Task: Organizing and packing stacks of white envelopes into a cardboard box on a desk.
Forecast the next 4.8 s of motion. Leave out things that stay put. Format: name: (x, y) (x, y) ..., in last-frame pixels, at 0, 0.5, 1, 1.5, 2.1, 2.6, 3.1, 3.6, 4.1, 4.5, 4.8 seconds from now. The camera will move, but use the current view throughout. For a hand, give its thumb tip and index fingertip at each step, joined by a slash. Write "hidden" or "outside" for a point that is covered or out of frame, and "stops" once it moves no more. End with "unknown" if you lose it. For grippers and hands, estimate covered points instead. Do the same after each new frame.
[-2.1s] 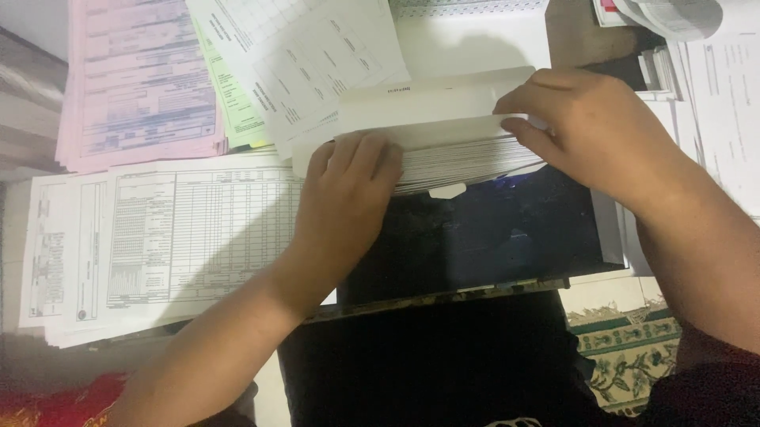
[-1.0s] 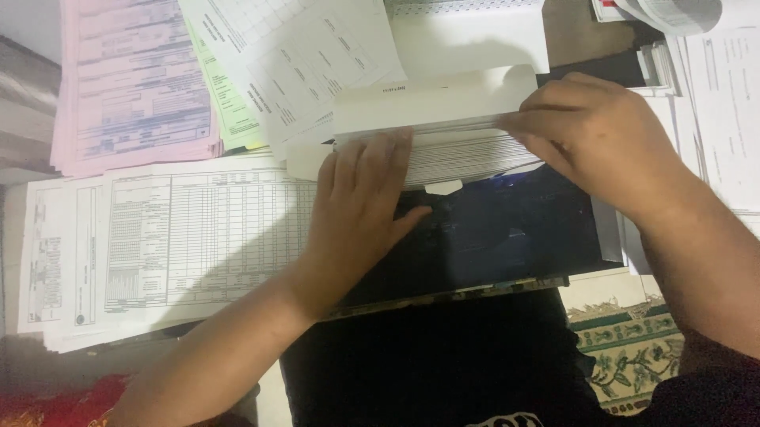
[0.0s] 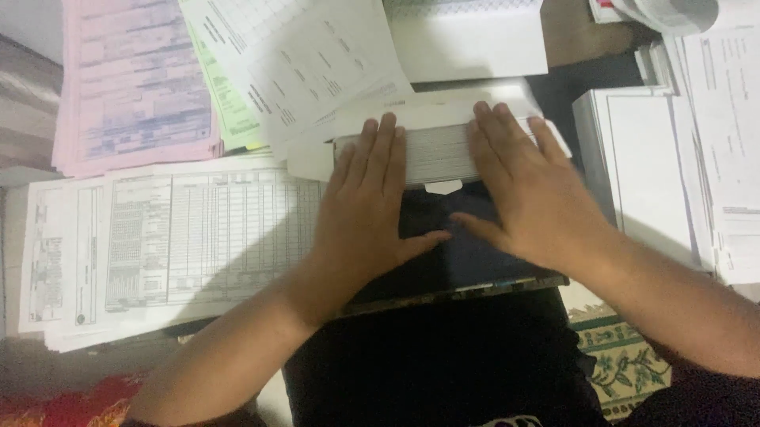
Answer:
cardboard envelope box: (439, 154) (439, 148) (439, 148) (442, 142) (459, 119) outside (612, 8) stops
left hand: (451, 237)/(400, 132) (467, 222)/(405, 116) (386, 233)/(320, 157) (446, 295)/(420, 303) (447, 288)/(425, 291) (449, 288)/(430, 290) (445, 288)/(426, 292) (442, 286)/(424, 288) stops
right hand: (451, 222)/(469, 126) (469, 183)/(527, 95) (534, 193)/(597, 69) (524, 195)/(514, 69) (524, 152)/(519, 79) outside (604, 18)/outside (620, 236)/(620, 152) (637, 215)/(647, 188) (600, 198)/(645, 170) (613, 197)/(639, 176)

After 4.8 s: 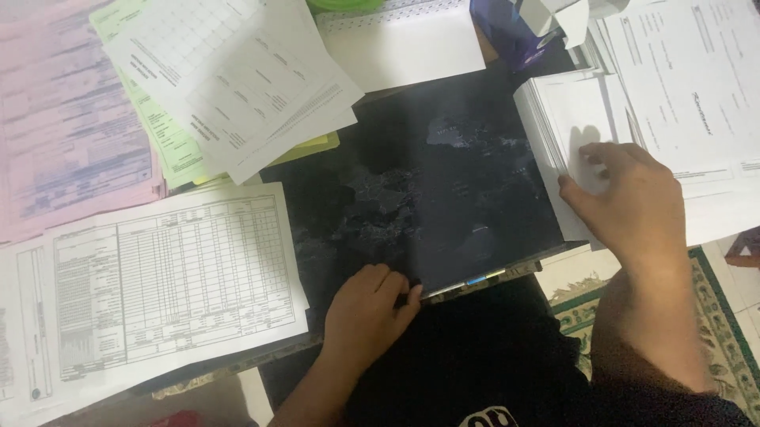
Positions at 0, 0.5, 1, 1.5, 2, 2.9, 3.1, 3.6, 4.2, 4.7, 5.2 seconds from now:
cardboard envelope box: (532, 26) (532, 26) (532, 26) (532, 26) (532, 26) (532, 26) (532, 26) (532, 26) (532, 26) outside outside
small bunch of white envelopes: (582, 148) (591, 141) (600, 131) (401, 190) (336, 246) (428, 214) (412, 215) (411, 216) (420, 226) (419, 232) (404, 224)
left hand: (418, 290)/(400, 300) (425, 285)/(403, 287) (463, 262)/(452, 262) (439, 246)/(418, 198) (309, 273)/(302, 167) (330, 234)/(322, 215) (336, 230)/(312, 199) (345, 229)/(336, 223) (356, 247)/(346, 239) (355, 255)/(345, 244) (335, 259)/(321, 265)
right hand: (563, 181)/(584, 156) (589, 169)/(597, 141) (645, 156)/(653, 184) (478, 236)/(464, 212) (463, 221)/(454, 175) (488, 195)/(501, 181) (481, 194)/(501, 160) (471, 200)/(481, 187) (561, 45)/outside (511, 20)/outside outside

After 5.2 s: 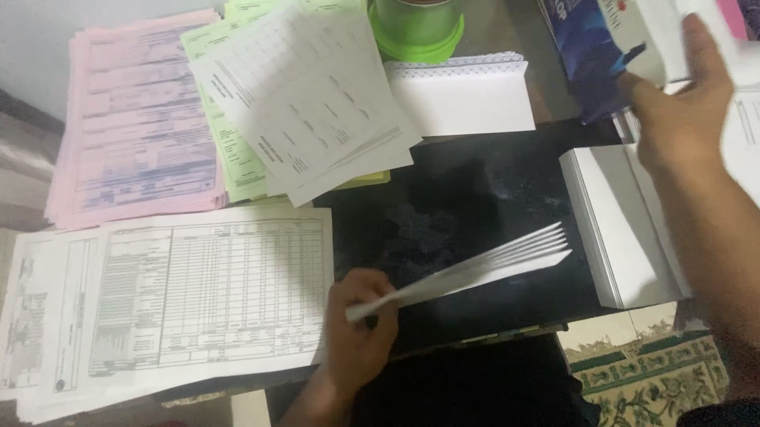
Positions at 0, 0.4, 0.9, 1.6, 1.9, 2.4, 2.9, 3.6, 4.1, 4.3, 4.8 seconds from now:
cardboard envelope box: (617, 47) (518, 170) (466, 261) (469, 264) (469, 264) (469, 264) (461, 271) (443, 274) (440, 278) stops
small bunch of white envelopes: (463, 273) (490, 371) (528, 388) (512, 361) (508, 362) (707, 178) (615, 141) (527, 176) (523, 181) stops
left hand: (390, 297)/(379, 301) (399, 362)/(384, 360) (437, 385)/(424, 377) (486, 371)/(488, 350) (496, 396)/(489, 322) (435, 304)/(444, 256) (422, 295)/(437, 279) (397, 309)/(423, 278) (413, 297)/(420, 277) (412, 293)/(422, 276) (403, 301)/(415, 281)
right hand: (627, 76)/(692, 21) (601, 230)/(587, 147) (549, 314)/(512, 212) (579, 371)/(544, 342) (590, 374)/(570, 356) (712, 233)/(721, 245) (598, 207)/(621, 197) (536, 214)/(571, 168) (625, 256)/(590, 236) (519, 294)/(496, 271) (473, 328)/(489, 263)

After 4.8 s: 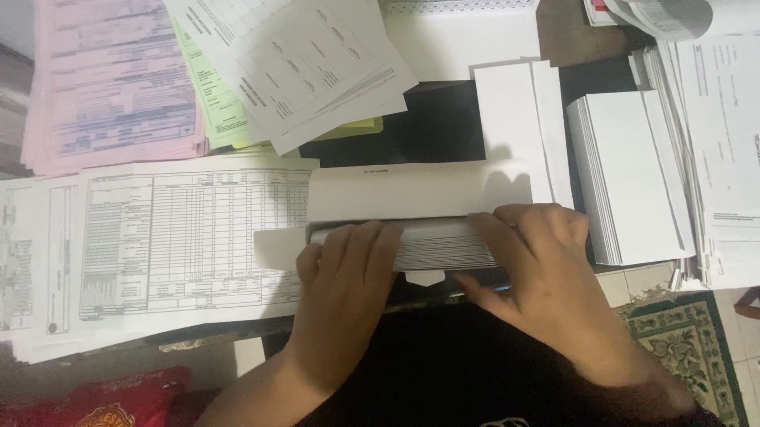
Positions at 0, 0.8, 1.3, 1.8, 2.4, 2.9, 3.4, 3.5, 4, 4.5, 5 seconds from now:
left hand: (385, 253)/(395, 232) (372, 263)/(385, 241) (363, 271)/(369, 253) (366, 277)/(371, 244) (388, 297)/(378, 249) (414, 317)/(390, 257) (403, 299)/(394, 244) (404, 299)/(393, 240) (394, 287)/(403, 241) (381, 267)/(395, 256) (388, 270)/(401, 251)
right hand: (456, 282)/(476, 216) (487, 255)/(472, 255) (484, 261)/(462, 241) (490, 258)/(466, 236) (476, 263)/(447, 233) (479, 268)/(447, 241) (468, 273)/(445, 237) (466, 277)/(440, 232) (480, 280)/(447, 246) (533, 90)/(557, 68) (504, 113)/(540, 83)

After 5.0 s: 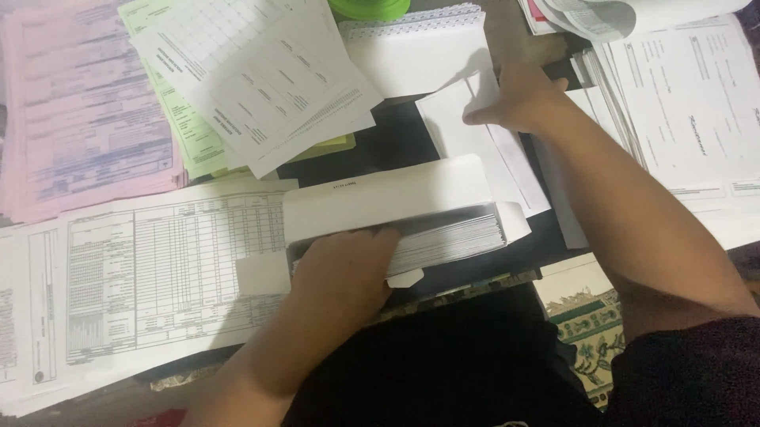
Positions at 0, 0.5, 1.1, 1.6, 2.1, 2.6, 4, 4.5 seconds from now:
cardboard envelope box: (392, 231) (391, 232) (395, 231) (393, 232) (392, 232) (394, 234) (378, 246) (383, 244)
small bunch of white envelopes: (484, 142) (489, 107) (518, 117) (581, 66) (581, 57) (491, 111) (385, 211) (385, 208)
left hand: (374, 274)/(385, 255) (371, 273)/(387, 253) (378, 277)/(385, 242) (370, 272)/(383, 251) (375, 267)/(392, 236) (379, 269)/(397, 236) (376, 247)/(378, 233) (411, 286)/(374, 270)
right hand: (466, 118)/(495, 88) (491, 86)/(501, 41) (499, 165)/(507, 137) (546, 109)/(592, 94) (546, 97)/(598, 81) (497, 174)/(521, 106) (450, 215)/(391, 182) (453, 220)/(401, 193)

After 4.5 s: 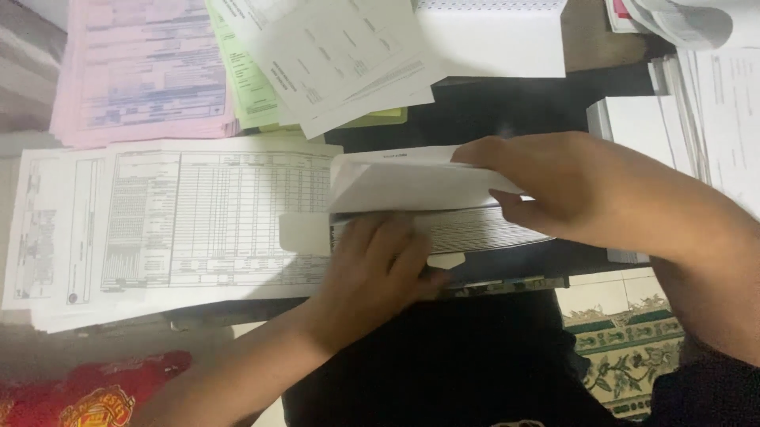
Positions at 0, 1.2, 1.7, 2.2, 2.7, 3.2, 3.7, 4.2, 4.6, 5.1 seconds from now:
small bunch of white envelopes: (437, 186) (450, 183) (439, 198) (437, 202) (438, 207) (435, 205) (438, 205) stops
left hand: (454, 269)/(420, 246) (366, 201)/(352, 183) (376, 233)/(344, 198) (462, 261)/(441, 207) (431, 224)/(442, 223) (437, 228)/(442, 220) (442, 246)/(442, 215) (472, 277)/(411, 196) (477, 283)/(409, 192) (450, 274)/(392, 220)
right hand: (510, 209)/(458, 173) (554, 189)/(544, 162) (535, 200)/(520, 183) (531, 201)/(515, 184) (507, 202)/(483, 189) (522, 201)/(475, 191) (485, 233)/(477, 183) (483, 278)/(489, 200) (476, 273)/(496, 191) (481, 260)/(484, 203)

